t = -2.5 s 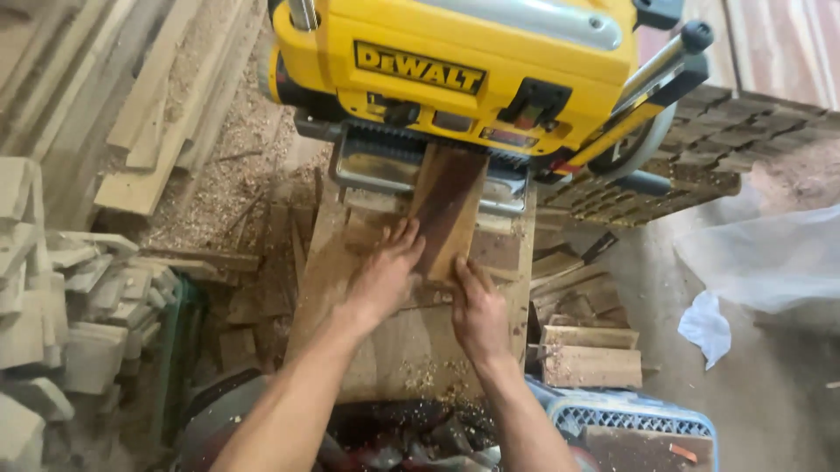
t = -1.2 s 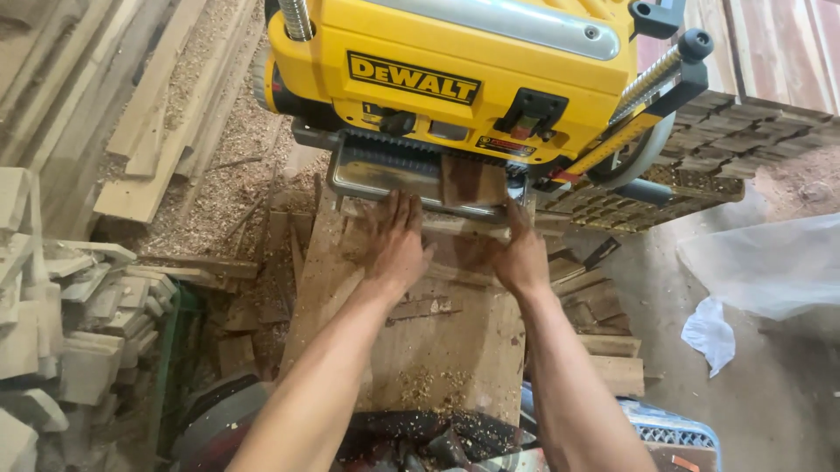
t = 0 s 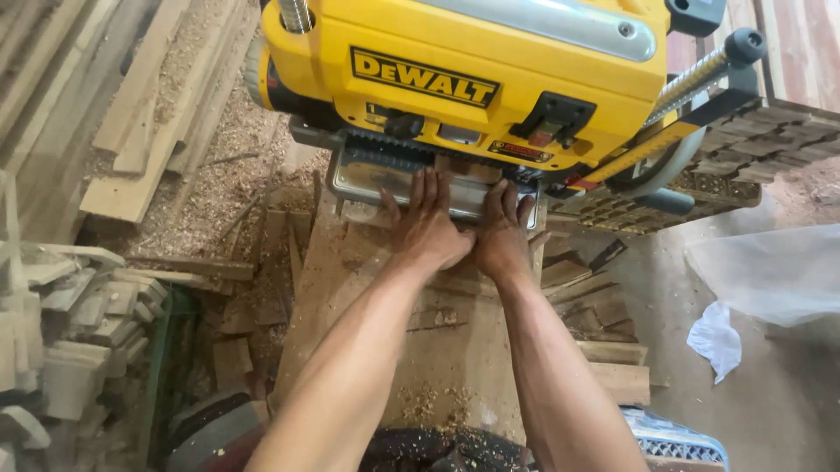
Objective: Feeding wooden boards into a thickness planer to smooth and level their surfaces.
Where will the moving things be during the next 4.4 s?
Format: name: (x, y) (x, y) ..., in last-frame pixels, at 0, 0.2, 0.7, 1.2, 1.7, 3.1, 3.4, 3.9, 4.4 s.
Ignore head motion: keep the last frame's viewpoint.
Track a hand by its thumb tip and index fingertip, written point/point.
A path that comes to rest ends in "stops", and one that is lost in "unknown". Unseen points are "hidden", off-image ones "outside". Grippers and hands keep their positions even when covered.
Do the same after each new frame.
left hand: (474, 234)/(442, 174) (471, 224)/(442, 164) (448, 253)/(434, 185) (436, 270)/(420, 202) (432, 270)/(418, 203) (487, 290)/(491, 219) (508, 274)/(513, 209) (524, 263)/(522, 203) (531, 259)/(527, 201)
right hand: (471, 242)/(502, 185) (481, 233)/(505, 178) (481, 252)/(498, 198) (489, 265)/(494, 215) (492, 268)/(496, 216) (509, 266)/(501, 230) (643, 232)/(684, 191) (711, 186)/(722, 165) (719, 132)/(726, 89)

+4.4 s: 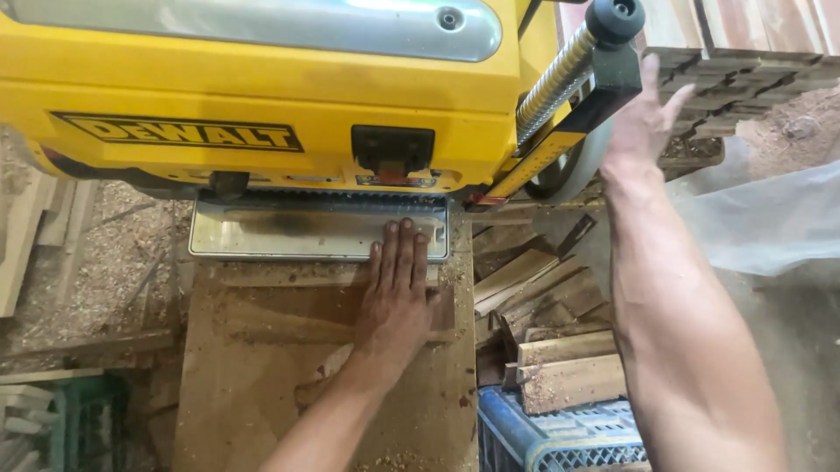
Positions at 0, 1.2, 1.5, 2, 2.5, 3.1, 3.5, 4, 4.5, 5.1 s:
brown wooden board: hidden outside outside outside outside (400, 388) (376, 338) (374, 332) (382, 305) (386, 287)
left hand: (447, 295)/(421, 234) outside outside outside outside outside/(362, 429) (362, 464)/(342, 393) (359, 445)/(348, 376) (337, 403)/(390, 351) (342, 404)/(394, 343)
right hand: (649, 105)/(650, 50) outside outside outside outside outside/(437, 451) (379, 456)/(422, 380) (381, 460)/(420, 382) (574, 237)/(596, 186) (598, 198)/(593, 203)

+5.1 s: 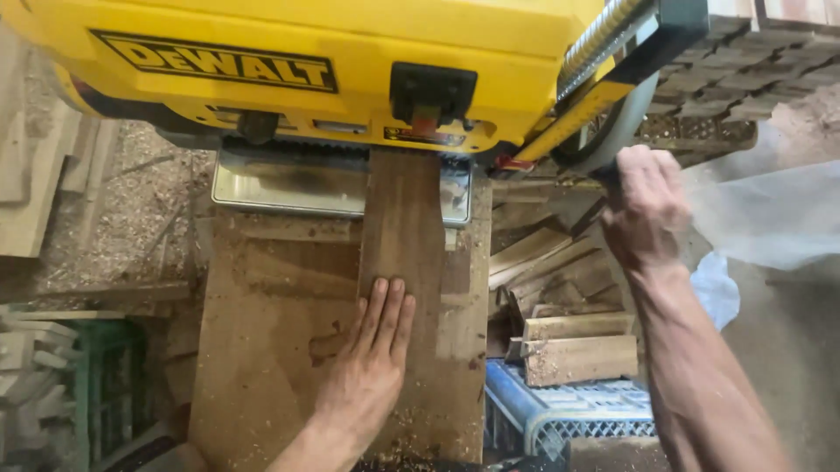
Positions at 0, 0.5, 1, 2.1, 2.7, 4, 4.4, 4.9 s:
brown wooden board: (403, 246) (404, 246) (399, 243) (399, 243) (405, 188) (404, 183) (394, 183) (395, 174)
grey planer handwheel with crank handle: (609, 128) (604, 129) (604, 106) (599, 127) stops
left hand: (354, 357)/(409, 300) (368, 350)/(407, 301) (382, 344)/(404, 301) (395, 314)/(409, 274) (401, 265)/(419, 217) (370, 227)/(372, 232) (370, 253)/(361, 213) (399, 269)/(384, 192)
right hand: (625, 168)/(620, 172) (680, 10)/(680, 5) (615, 176)/(600, 158) (470, 331)/(479, 291) (414, 302)/(426, 256) (424, 219)/(441, 190) (420, 250)/(431, 212) (412, 245)/(414, 192)

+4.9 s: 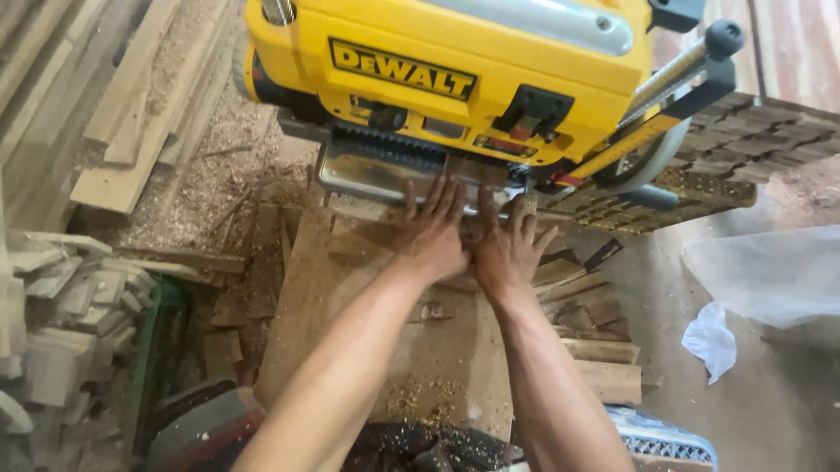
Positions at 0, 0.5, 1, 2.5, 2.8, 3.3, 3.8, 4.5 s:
left hand: (468, 250)/(464, 187) (443, 242)/(441, 176) (405, 249)/(402, 185) (413, 260)/(383, 246) (516, 320)/(509, 278) outside outside outside
right hand: (479, 232)/(487, 190) (492, 218)/(500, 171) (478, 267)/(497, 212) (497, 299)/(516, 253) outside outside outside outside

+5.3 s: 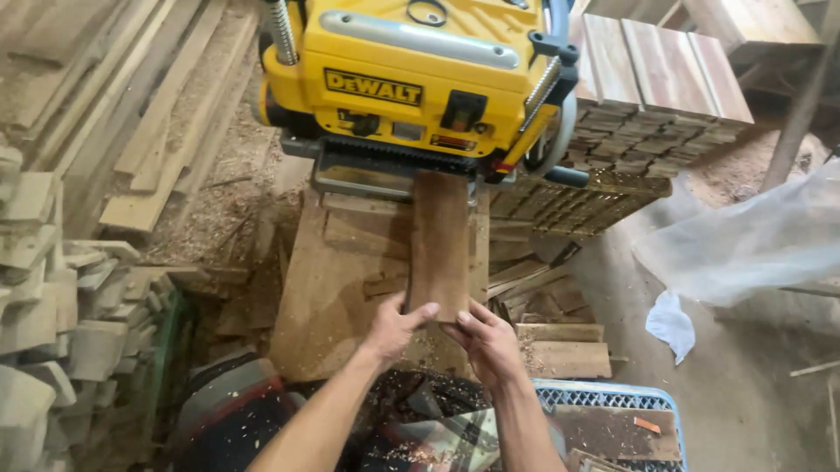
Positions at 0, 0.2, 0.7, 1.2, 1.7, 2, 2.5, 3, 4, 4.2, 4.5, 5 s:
reddish-brown wooden board: (440, 245) (413, 235) (414, 210) (413, 195) (416, 196) (405, 192) (424, 193) (428, 179) (424, 188) (426, 185) (421, 179) (419, 171)
grey planer handwheel with crank handle: (549, 136) (549, 136) (549, 136) (549, 136) (549, 136) (549, 136) (549, 136) (560, 150) (554, 134) (560, 137) (549, 135) (549, 135)
left hand: (436, 306)/(430, 296) (414, 317)/(380, 264) (401, 290)/(393, 250) (400, 266)/(391, 228) (408, 268)/(405, 234) (384, 261)/(381, 228) (422, 275)/(426, 229) (428, 264)/(429, 221) (423, 269)/(427, 226) (422, 262)/(427, 222) (427, 246)/(428, 208) (406, 227)/(405, 187)
right hand: (457, 317)/(456, 298) (423, 308)/(450, 271) (415, 282)/(431, 254) (416, 262)/(427, 240) (420, 261)/(431, 238) (401, 256)/(412, 237) (562, 192)/(578, 160) (567, 132)/(565, 124) (602, 141)/(599, 144) (577, 196)/(581, 165) (552, 200)/(564, 167) (436, 235)/(445, 200)

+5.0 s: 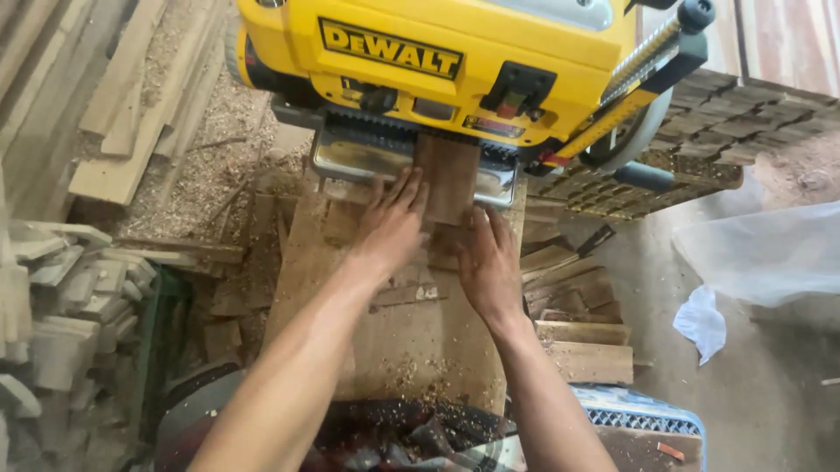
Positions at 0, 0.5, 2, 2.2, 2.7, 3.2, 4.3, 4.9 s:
reddish-brown wooden board: (446, 177) (437, 170) (440, 160) (445, 155) (450, 151) (447, 137) hidden hidden
left hand: (424, 236)/(426, 186) (427, 237)/(413, 192) (427, 186)/(418, 177) (431, 174)/(426, 169) (447, 169)/(412, 133) (434, 153)/(412, 111) (478, 235)/(445, 190) (484, 272)/(456, 209)
right hand: (461, 250)/(476, 209) (474, 266)/(490, 223) (706, 72)/(732, 44) (700, 51)/(749, 44) (662, 61)/(683, 48) (679, 75)/(687, 76) (609, 186)/(628, 144) (626, 192)/(642, 174)

